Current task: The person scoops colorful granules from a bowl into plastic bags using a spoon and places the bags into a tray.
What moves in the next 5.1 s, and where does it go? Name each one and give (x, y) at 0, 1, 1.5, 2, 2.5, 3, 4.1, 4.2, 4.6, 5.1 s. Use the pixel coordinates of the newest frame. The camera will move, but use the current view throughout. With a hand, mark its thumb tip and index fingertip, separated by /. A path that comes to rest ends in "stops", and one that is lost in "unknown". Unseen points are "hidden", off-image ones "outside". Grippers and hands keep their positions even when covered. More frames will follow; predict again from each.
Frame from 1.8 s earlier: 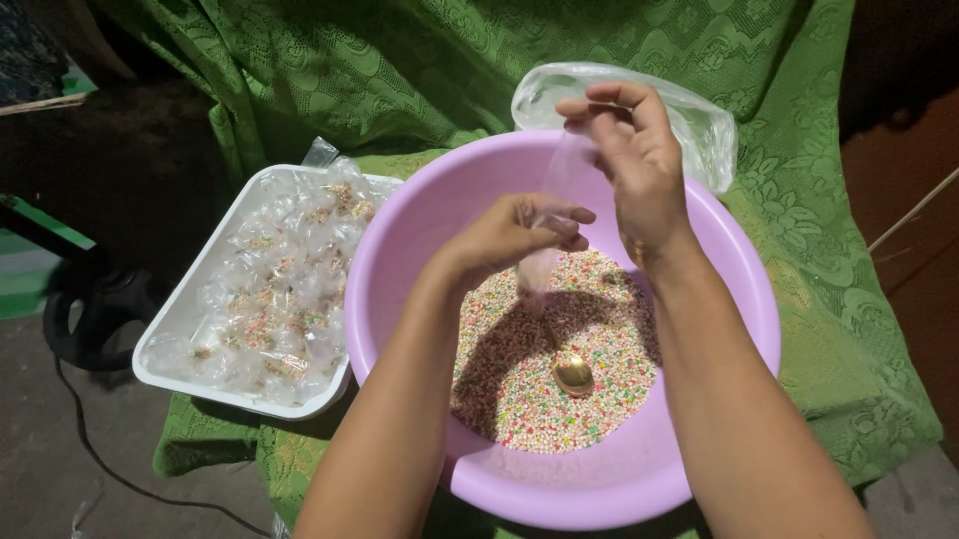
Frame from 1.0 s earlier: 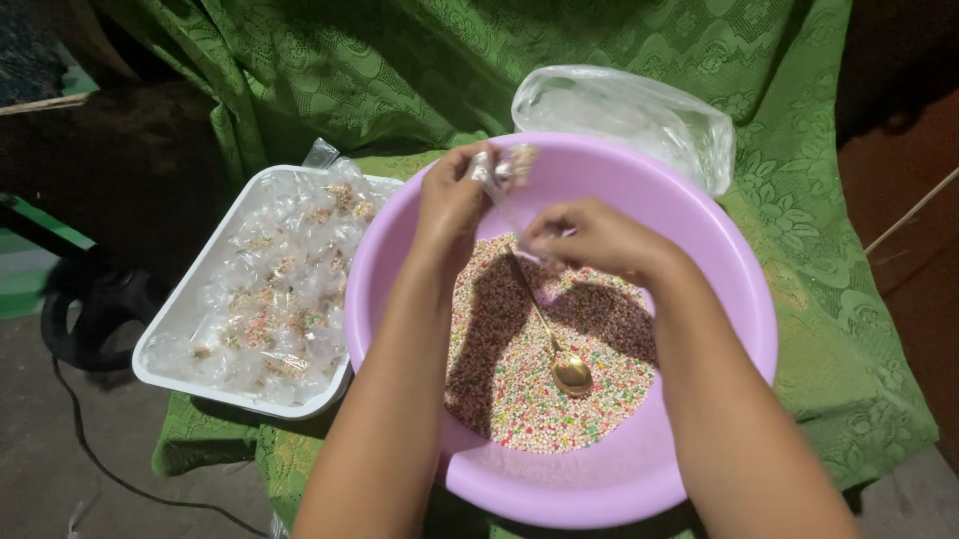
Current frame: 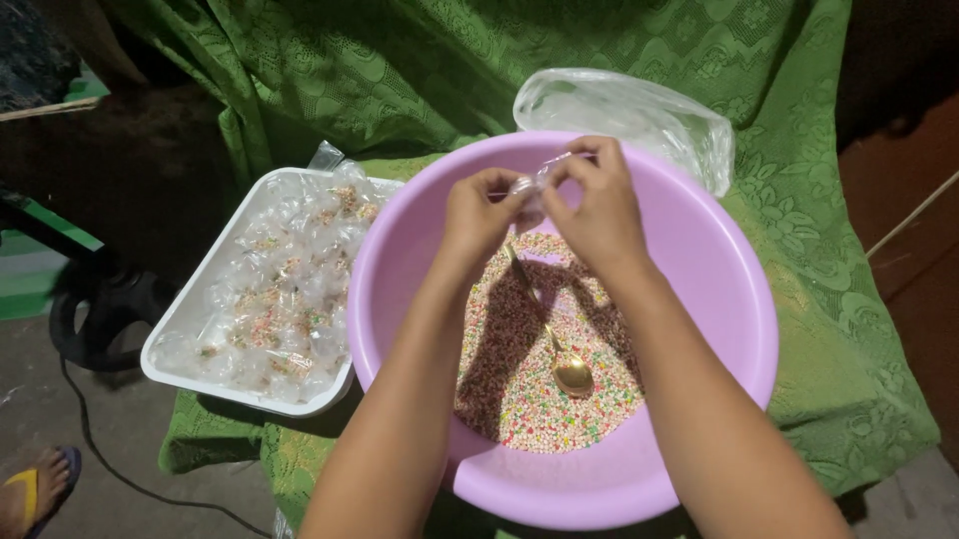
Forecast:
small clear plastic bag: hidden hidden hidden hidden hidden hidden (520, 197) (520, 199) (538, 224) (533, 246)
small clear plastic bag: hidden hidden hidden hidden hidden hidden (586, 267) (587, 271) (609, 287) (611, 297)
left hand: (542, 192)/(538, 188) (436, 274)/(417, 241) (448, 292)/(428, 269) (450, 283)/(428, 268) (443, 282)/(423, 269) (444, 286)/(425, 270) (508, 165)/(525, 166) (498, 171)/(515, 165) (525, 170)/(529, 176) (500, 164)/(523, 173)
right hand: (550, 196)/(555, 192) (675, 157)/(677, 159) (650, 162)/(645, 150) (602, 139)/(607, 151) (633, 141)/(635, 136) (641, 150)/(647, 127) (527, 234)/(530, 202) (531, 238)/(531, 202) (540, 243)/(526, 189) (534, 263)/(533, 233)

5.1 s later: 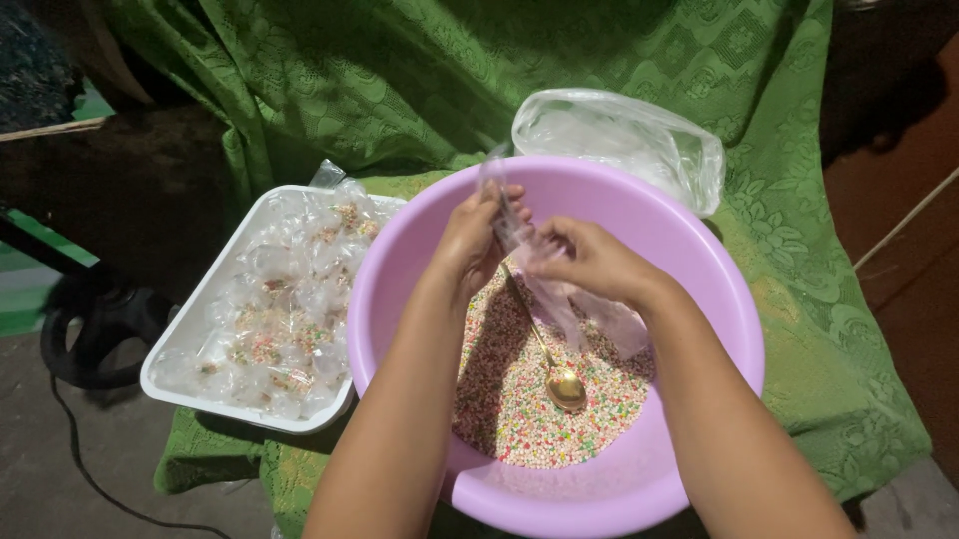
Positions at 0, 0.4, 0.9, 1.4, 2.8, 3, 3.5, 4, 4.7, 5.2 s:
gold long-handled spoon: (542, 343) (542, 343) (542, 343) (542, 343) (567, 349) (553, 291) (527, 275) (616, 190) (613, 185) (612, 183)
small clear plastic bag: (529, 262) (510, 281) (519, 286) (515, 274) (485, 286) (475, 293) (440, 312) (451, 318) (455, 321) (461, 323)
small clear plastic bag: (607, 314) (521, 322) stops
left hand: (497, 182)/(519, 191) (537, 201)/(545, 221) (540, 213)/(537, 218) (541, 201)/(526, 195) (514, 183)/(508, 179) (494, 172)/(491, 177) (457, 230)/(459, 272) (488, 267)/(488, 254) (496, 263)/(496, 257) (495, 262)/(499, 257)
right hand: (531, 279)/(529, 250) (540, 208)/(549, 195) (551, 208)/(555, 199) (514, 228)/(524, 225) (518, 333)/(518, 303) (530, 266)/(533, 269) (542, 238)/(536, 255) (660, 161)/(635, 169) (657, 152)/(629, 163) (658, 150)/(630, 161)

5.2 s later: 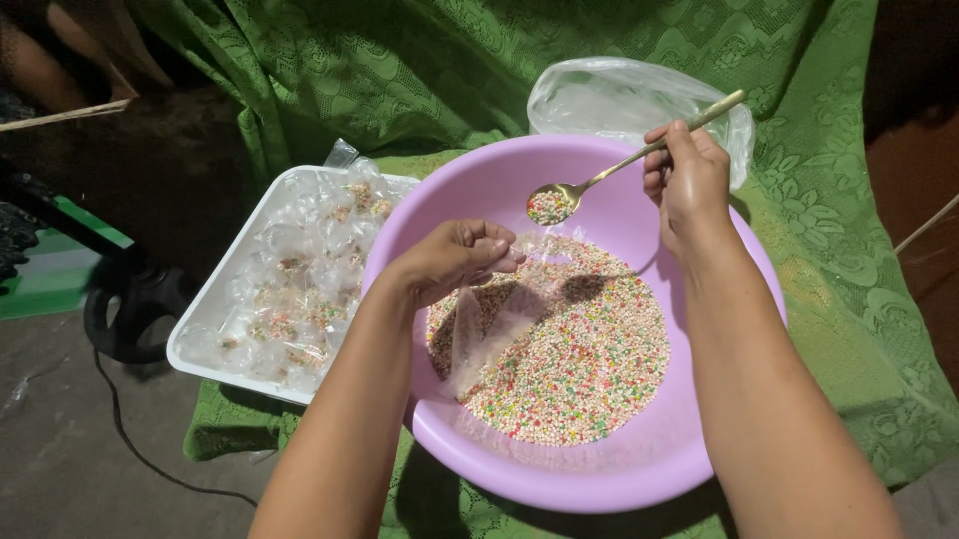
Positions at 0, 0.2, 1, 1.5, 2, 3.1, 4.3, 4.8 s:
gold long-handled spoon: (631, 159) (635, 158) (630, 164) (612, 155) (646, 138) (620, 226) (633, 155) (626, 155)
left hand: (509, 242)/(513, 238) (505, 235)/(514, 239) (512, 233)/(517, 241) (525, 252)/(523, 259) (524, 257)/(528, 210) (496, 187)/(517, 220) (501, 207)/(499, 280) (508, 217)/(505, 283)
right hand: (681, 123)/(651, 135) (685, 123)/(656, 137) (671, 127)/(650, 141) (644, 114)/(618, 138) (677, 101)/(644, 128) (607, 183)/(607, 219) (682, 107)/(648, 132) (669, 107)/(636, 134)

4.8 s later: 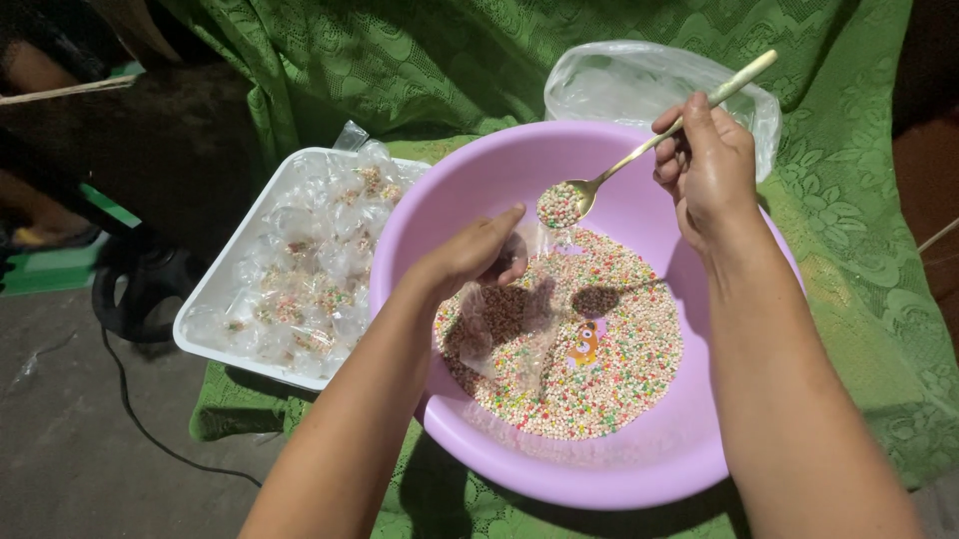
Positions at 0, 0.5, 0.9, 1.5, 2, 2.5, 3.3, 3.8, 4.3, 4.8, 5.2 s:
gold long-handled spoon: (650, 144) (648, 142) (648, 138) (653, 126) (555, 224) (641, 154) (649, 126) (601, 157) (646, 122) (699, 165) (624, 221)
small clear plastic bag: (484, 302) (485, 301) (489, 301) (486, 304) (484, 306) (486, 303) (490, 300) (506, 259) (561, 226) (574, 187) (543, 175)
left hand: (524, 206)/(518, 274) (529, 217)/(509, 284) (530, 218)/(513, 277) (535, 222)/(525, 262) (527, 211)/(530, 265) (536, 212)/(530, 271) (530, 224)/(529, 257) (517, 161)/(537, 223) (525, 122)/(616, 192) (544, 215)/(535, 205) (539, 166)/(543, 150)
right hand: (697, 95)/(661, 123) (695, 90)/(659, 121) (691, 88)/(657, 118) (699, 86)/(657, 109) (565, 202)/(553, 222) (689, 119)/(649, 137) (686, 87)/(654, 111) (567, 159)/(561, 157) (583, 119)/(600, 128) (650, 137)/(661, 144) (579, 216)/(582, 224)

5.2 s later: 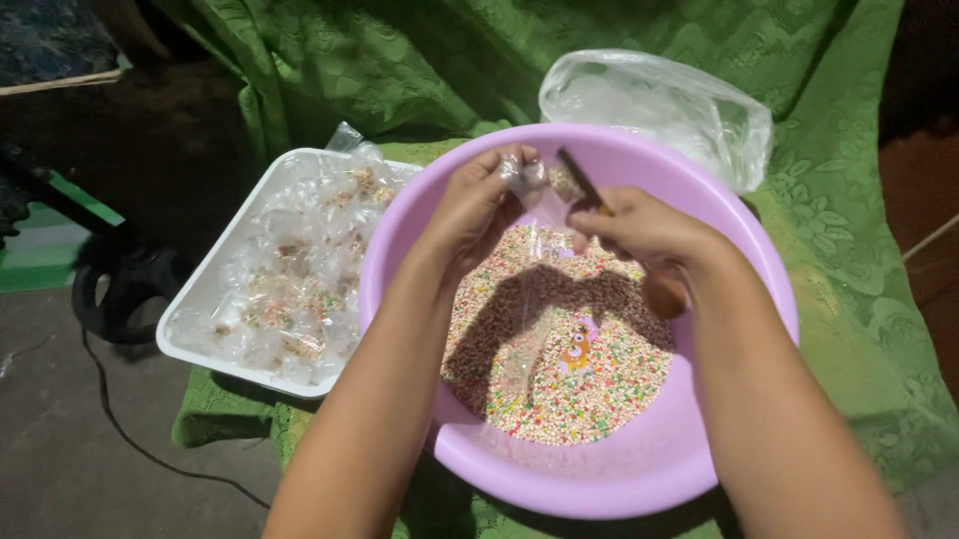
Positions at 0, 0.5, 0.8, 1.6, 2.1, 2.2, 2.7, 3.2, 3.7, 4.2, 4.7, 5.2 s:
gold long-handled spoon: (616, 226) (611, 205) (612, 192) (615, 164) (635, 172) (632, 175) (636, 182) (598, 218) (630, 189) (641, 191) (644, 185) (613, 202)
small clear plastic bag: (536, 180) (544, 228) (535, 189) (431, 131) (381, 150) (381, 150) hidden hidden hidden hidden hidden hidden
small clear plastic bag: (530, 322) (530, 322) (530, 322) (530, 322) (530, 322) (544, 318) (576, 233) (548, 210) (528, 175) (578, 233) (547, 226) (525, 241)
left hand: (532, 170)/(536, 154) (567, 202)/(565, 194) (535, 185)/(531, 171) (419, 106)/(414, 113) (498, 323)/(510, 310) (511, 370)/(531, 361) (573, 183)/(575, 201) (503, 136)/(509, 146) (500, 192)/(496, 150) (563, 246)/(548, 260) (571, 206)/(570, 205) (539, 175)/(531, 165)
right hand: (572, 220)/(574, 229) (564, 183)/(569, 185) (523, 206)/(548, 189) (588, 149)/(579, 161) (629, 133)/(600, 158) (622, 139)/(598, 164) (634, 116)/(597, 165) (549, 235)/(554, 217) (589, 205)/(593, 210) (587, 183)/(593, 188) (589, 187)/(596, 166) (610, 160)/(585, 181)

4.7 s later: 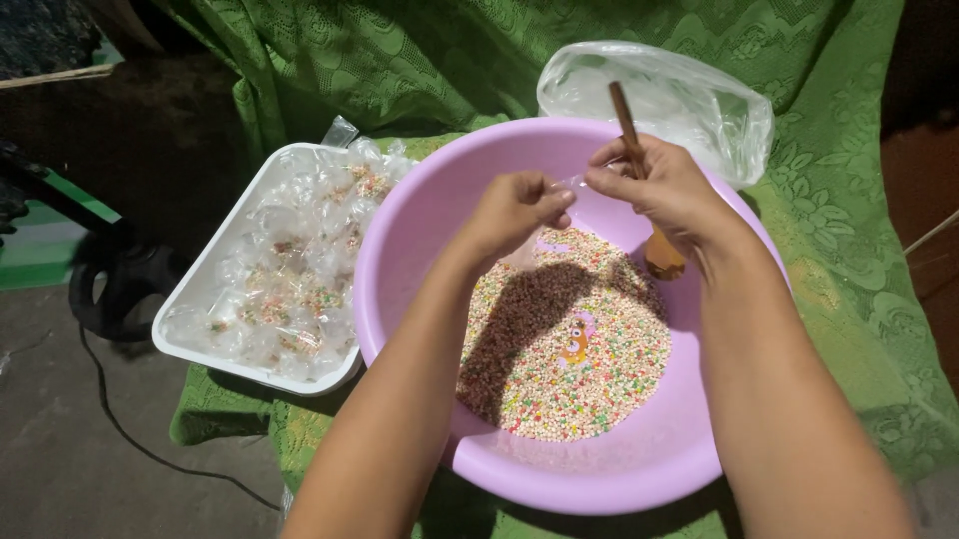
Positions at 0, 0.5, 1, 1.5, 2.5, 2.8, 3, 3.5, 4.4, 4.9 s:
gold long-handled spoon: (641, 177) (610, 195) (560, 247) (662, 150) (597, 179) (564, 202) (616, 166) (641, 145) (577, 294) (556, 325)
small clear plastic bag: (542, 217) (521, 233) (515, 271) (518, 237) (508, 249) (499, 267) (495, 263) (495, 251) (512, 215) (532, 203)
left hand: (568, 198)/(567, 198) (535, 168)/(528, 158) (536, 162)/(529, 167) (511, 161)/(517, 198) (498, 130)/(531, 184) (500, 138)/(526, 197) (504, 157)/(519, 214) (499, 155)/(513, 218) (524, 111)/(536, 122) (536, 112)/(563, 92)
right hand: (586, 179)/(593, 158) (607, 152)/(582, 174) (553, 224)/(545, 243) (718, 111)/(674, 133) (615, 157)/(605, 182) (590, 185)/(570, 196) (657, 145)/(626, 156) (673, 120)/(644, 131) (565, 215)/(588, 245) (556, 137)/(558, 137)

